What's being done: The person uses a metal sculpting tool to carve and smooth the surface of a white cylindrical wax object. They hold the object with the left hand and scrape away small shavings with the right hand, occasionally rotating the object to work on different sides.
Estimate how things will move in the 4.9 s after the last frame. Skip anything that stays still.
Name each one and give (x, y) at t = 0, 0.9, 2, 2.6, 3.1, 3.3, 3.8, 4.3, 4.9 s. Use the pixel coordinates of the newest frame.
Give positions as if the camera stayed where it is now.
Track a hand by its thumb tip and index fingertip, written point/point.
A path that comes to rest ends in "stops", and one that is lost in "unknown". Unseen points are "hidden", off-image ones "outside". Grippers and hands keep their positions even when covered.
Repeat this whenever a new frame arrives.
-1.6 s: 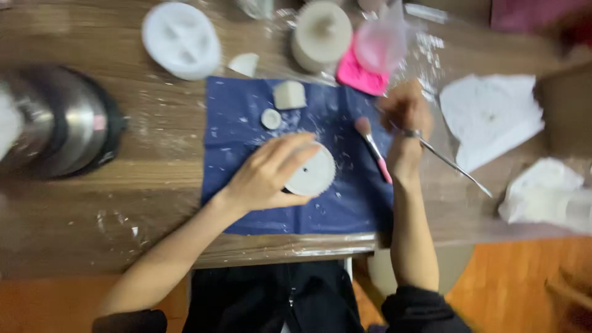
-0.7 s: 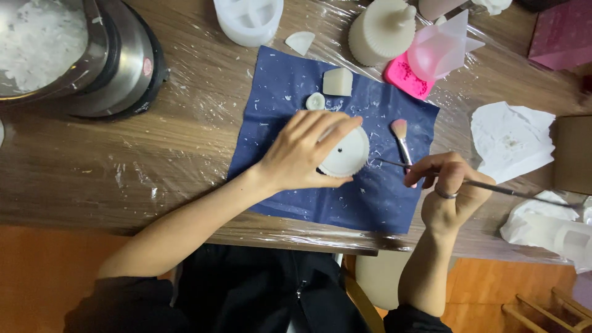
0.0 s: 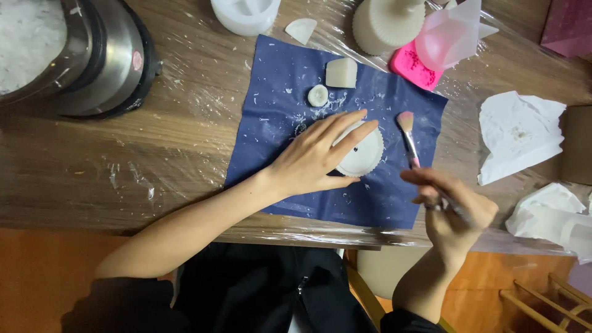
metal sculpting tool: (448, 201) (439, 197) (466, 158) (464, 153) (440, 185) (447, 172) (405, 216) (342, 221) (438, 173)
left hand: (357, 178)/(373, 125) (365, 182)/(373, 120) (369, 176)/(375, 120) (368, 174)/(386, 138) (368, 175)/(381, 137) (366, 176)/(381, 138) (371, 177)/(380, 139) (358, 176)/(379, 145) (366, 177)/(382, 144)
right hand: (424, 185)/(415, 173) (405, 186)/(407, 177) (577, 147)/(520, 168) (549, 145)/(503, 170) (485, 195)/(425, 208) (486, 160)/(458, 178) (394, 237)/(391, 239) (313, 267)/(334, 249) (469, 176)/(441, 183)

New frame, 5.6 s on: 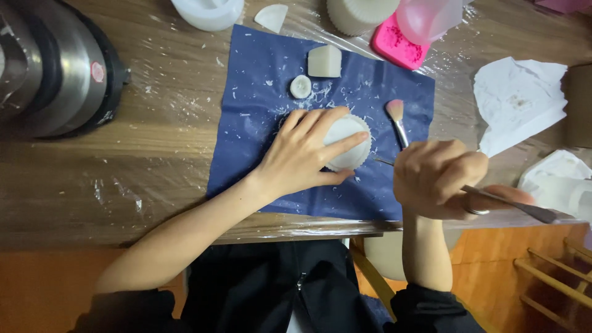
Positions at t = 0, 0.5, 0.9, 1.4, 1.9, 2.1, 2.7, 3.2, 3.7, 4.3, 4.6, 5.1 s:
metal sculpting tool: (462, 188) (429, 176) (443, 148) (404, 174) (386, 180) (434, 119) (392, 175) (415, 112) (397, 178) (325, 227) (433, 125) (499, 203)
left hand: (357, 168)/(365, 135) (358, 168)/(368, 133) (358, 168)/(367, 136) (353, 172)/(367, 136) (352, 172)/(366, 136) (356, 174)/(365, 138) (352, 175)/(359, 143) (354, 177)/(366, 142) (352, 174)/(362, 142) (354, 162)/(361, 145) (354, 177)/(359, 149) (352, 173)/(363, 145)
right hand: (488, 209)/(436, 200) (474, 186)/(413, 189) (483, 145)/(428, 164) (448, 184)/(404, 184) (412, 189)/(378, 193) (474, 116)/(431, 140) (429, 170)/(389, 181) (456, 91)/(420, 129) (423, 193)/(381, 196) (313, 263)/(333, 232) (475, 116)/(429, 147) (534, 240)/(561, 208)

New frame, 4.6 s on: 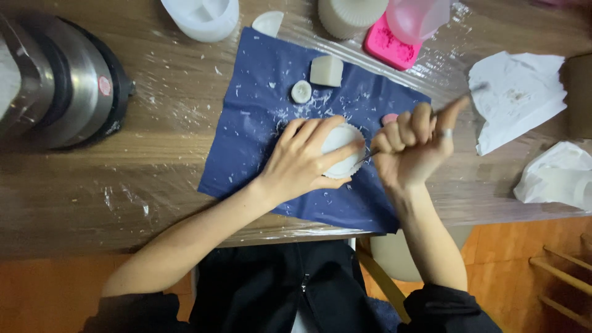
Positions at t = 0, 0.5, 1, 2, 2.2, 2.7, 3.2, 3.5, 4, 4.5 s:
metal sculpting tool: (424, 122) (493, 195) (428, 174) (419, 170) (419, 169) (423, 166) (429, 155) (427, 160) (472, 237) (429, 191)
right hand: (462, 111)/(422, 144) (528, 231)/(552, 198) (464, 185)/(409, 191) (449, 182)/(401, 188) (448, 179)/(401, 185) (453, 173)/(404, 182) (461, 163)/(413, 174) (456, 169)/(408, 177) (519, 268)/(476, 245) (462, 208)/(411, 205)

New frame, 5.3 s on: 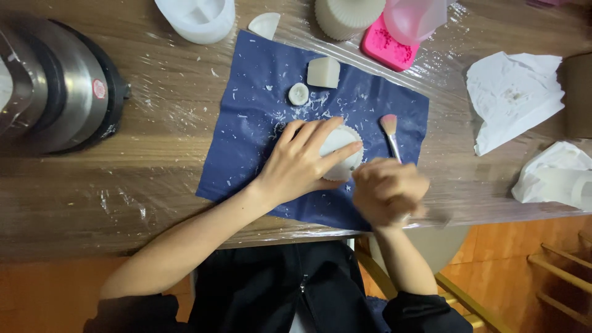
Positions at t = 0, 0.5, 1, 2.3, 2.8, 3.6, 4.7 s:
metal sculpting tool: (388, 192) (496, 183) (428, 187) (416, 183) (404, 180) (406, 153) (449, 244)
left hand: (353, 178)/(359, 144) (339, 179)/(358, 148) (349, 193)/(365, 137) (346, 179)/(357, 130) (344, 178)/(354, 131) (342, 182)/(351, 132) (337, 178)/(347, 139)
right hand: (428, 209)/(385, 202) (490, 197)/(484, 190) (464, 197)/(408, 202) (449, 200)/(406, 190) (437, 188)/(391, 191) (444, 151)/(408, 167) (479, 252)/(442, 235)

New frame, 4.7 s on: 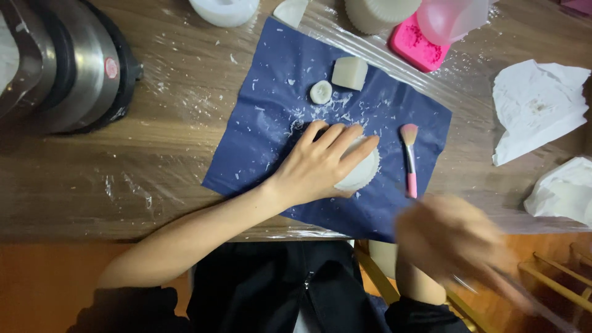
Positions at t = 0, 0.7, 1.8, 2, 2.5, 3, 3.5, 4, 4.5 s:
metal sculpting tool: (476, 259) (446, 219) (480, 232) (455, 218) (445, 223) (495, 247) (449, 210) (426, 213) (460, 214)
right hand: (508, 269)/(470, 249) (472, 242)/(420, 230) (487, 263)/(475, 241) (481, 239)/(431, 227) (466, 243)/(418, 229) (513, 268)/(459, 242) (474, 229)/(423, 220) (436, 240)/(414, 223) (486, 235)/(427, 223)

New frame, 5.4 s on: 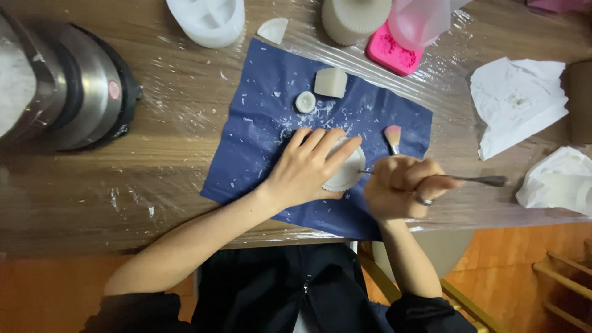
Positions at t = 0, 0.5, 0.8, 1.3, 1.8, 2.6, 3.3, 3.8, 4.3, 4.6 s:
white ribbed wax cylinder: (340, 166) (341, 166) (341, 166) (341, 166) (340, 167) (339, 175) stops
metal sculpting tool: (430, 177) (490, 198) (439, 187) (431, 189) (429, 169) (448, 211) (419, 212) (419, 200) (441, 187) (480, 206)
left hand: (340, 182)/(361, 139) (344, 189)/(356, 139) (346, 186)/(357, 138) (343, 181)/(361, 139) (341, 181)/(361, 141) (341, 204)/(375, 156) (353, 192)/(363, 157) (351, 191)/(363, 160) (347, 190)/(362, 160) (346, 192)/(359, 161)
right hand: (456, 186)/(414, 190) (529, 212)/(508, 209) (459, 199)/(430, 199) (452, 201)/(407, 201) (452, 176)/(409, 185) (477, 221)/(427, 220) (439, 228)/(395, 221) (437, 210)/(397, 209) (504, 207)/(447, 209) (497, 226)/(482, 222)

